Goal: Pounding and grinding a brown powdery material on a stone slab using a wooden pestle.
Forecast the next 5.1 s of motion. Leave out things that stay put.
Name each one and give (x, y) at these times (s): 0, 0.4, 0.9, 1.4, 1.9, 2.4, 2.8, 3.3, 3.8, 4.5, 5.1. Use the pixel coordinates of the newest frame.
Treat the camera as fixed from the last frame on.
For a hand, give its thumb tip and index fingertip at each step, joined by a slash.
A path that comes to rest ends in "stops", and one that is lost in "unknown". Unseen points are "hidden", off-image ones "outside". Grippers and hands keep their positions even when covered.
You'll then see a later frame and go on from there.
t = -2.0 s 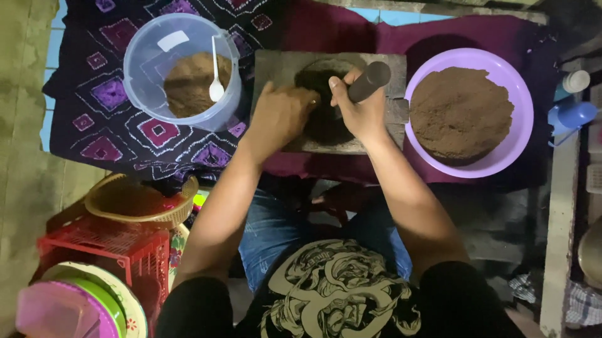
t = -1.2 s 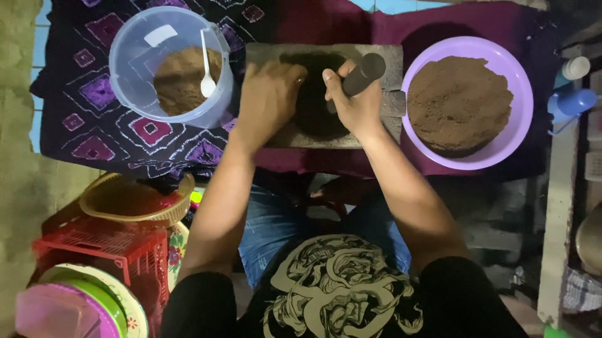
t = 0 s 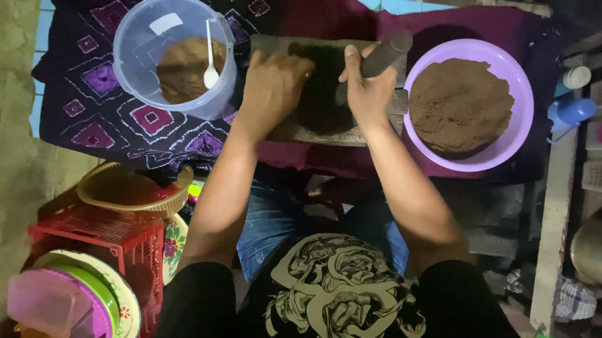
dark wooden pestle: (371, 66) (363, 61) (364, 62) (362, 66) (364, 61) (363, 60) (363, 65) (368, 86) (360, 87) (364, 80) (375, 84)
left hand: (302, 75)/(305, 82) (299, 92)/(299, 100) (297, 87)/(307, 86) (306, 74)/(316, 70) (304, 85)/(302, 91) (302, 86)/(302, 96) (301, 88)/(307, 92) (300, 73)/(299, 74) stops
right hand: (350, 49)/(352, 68) (339, 51)/(346, 64) (341, 51)/(351, 59) (339, 51)/(348, 66) (340, 51)/(350, 65) (340, 51)/(349, 59) (339, 52)/(350, 66) (343, 66)/(349, 77) (329, 71)/(340, 85) (340, 67)/(350, 81) (349, 63)/(353, 81)

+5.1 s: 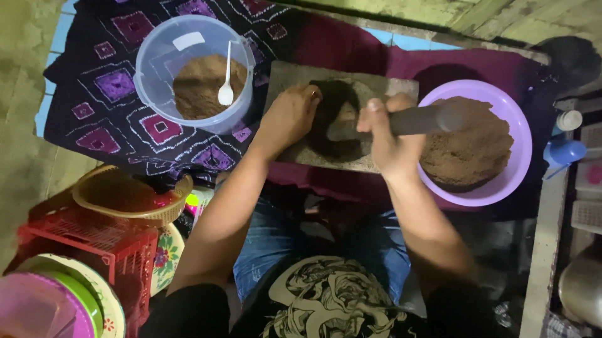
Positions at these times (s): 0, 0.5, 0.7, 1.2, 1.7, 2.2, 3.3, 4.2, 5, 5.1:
dark wooden pestle: (395, 123) (397, 123) (395, 116) (393, 125) (374, 100) (364, 120) (376, 122) (371, 118) (380, 117) (367, 114)
right hand: (371, 101)/(373, 118) (379, 103)/(384, 110) (381, 95)/(384, 105) (373, 108)/(380, 115) (363, 83)/(369, 91) (344, 104)/(346, 118) (358, 101)/(364, 121) (347, 105)/(352, 125) (354, 97)/(353, 123) (347, 97)/(347, 121)

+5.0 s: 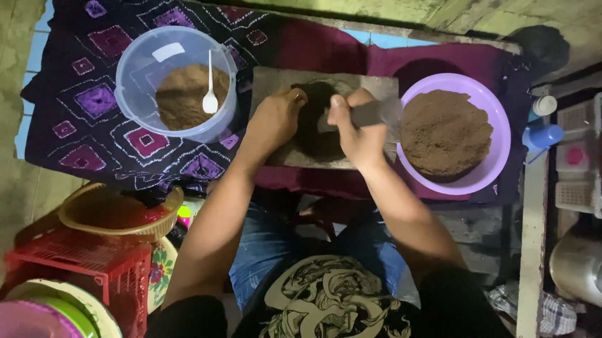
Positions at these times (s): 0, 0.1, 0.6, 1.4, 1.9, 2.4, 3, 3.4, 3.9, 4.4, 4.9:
dark wooden pestle: (361, 115) (349, 113) (336, 123) (374, 121) (373, 122) (376, 122) (370, 137) (376, 139) (356, 131) (375, 118) (373, 129)
right hand: (335, 97)/(336, 123) (329, 98)/(331, 121) (314, 110)/(320, 132) (352, 101)/(357, 110) (352, 102)/(355, 107) (357, 103)/(361, 113) (344, 126)/(349, 130) (346, 121)/(347, 143) (330, 116)/(336, 133) (353, 100)/(356, 117) (351, 111)/(357, 126)

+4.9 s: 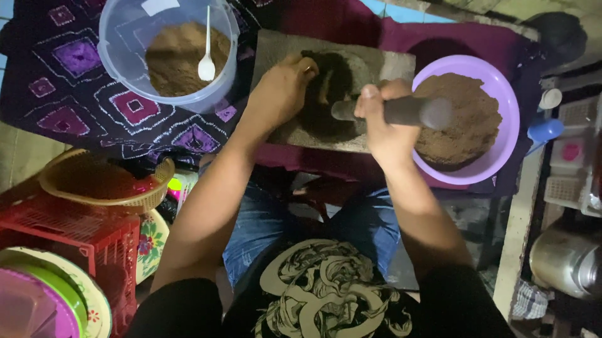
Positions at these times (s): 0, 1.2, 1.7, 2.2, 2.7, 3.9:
dark wooden pestle: (389, 111) (366, 70) (365, 79) (381, 67) stops
left hand: (310, 74)/(313, 75) (309, 76)/(309, 79) (310, 80)/(315, 78) (319, 85)/(320, 89) (312, 89)/(316, 92) (324, 107)/(318, 113)
right hand: (368, 89)/(372, 107) (344, 56)/(356, 73) (338, 67)/(344, 92) (356, 54)/(367, 72) stops

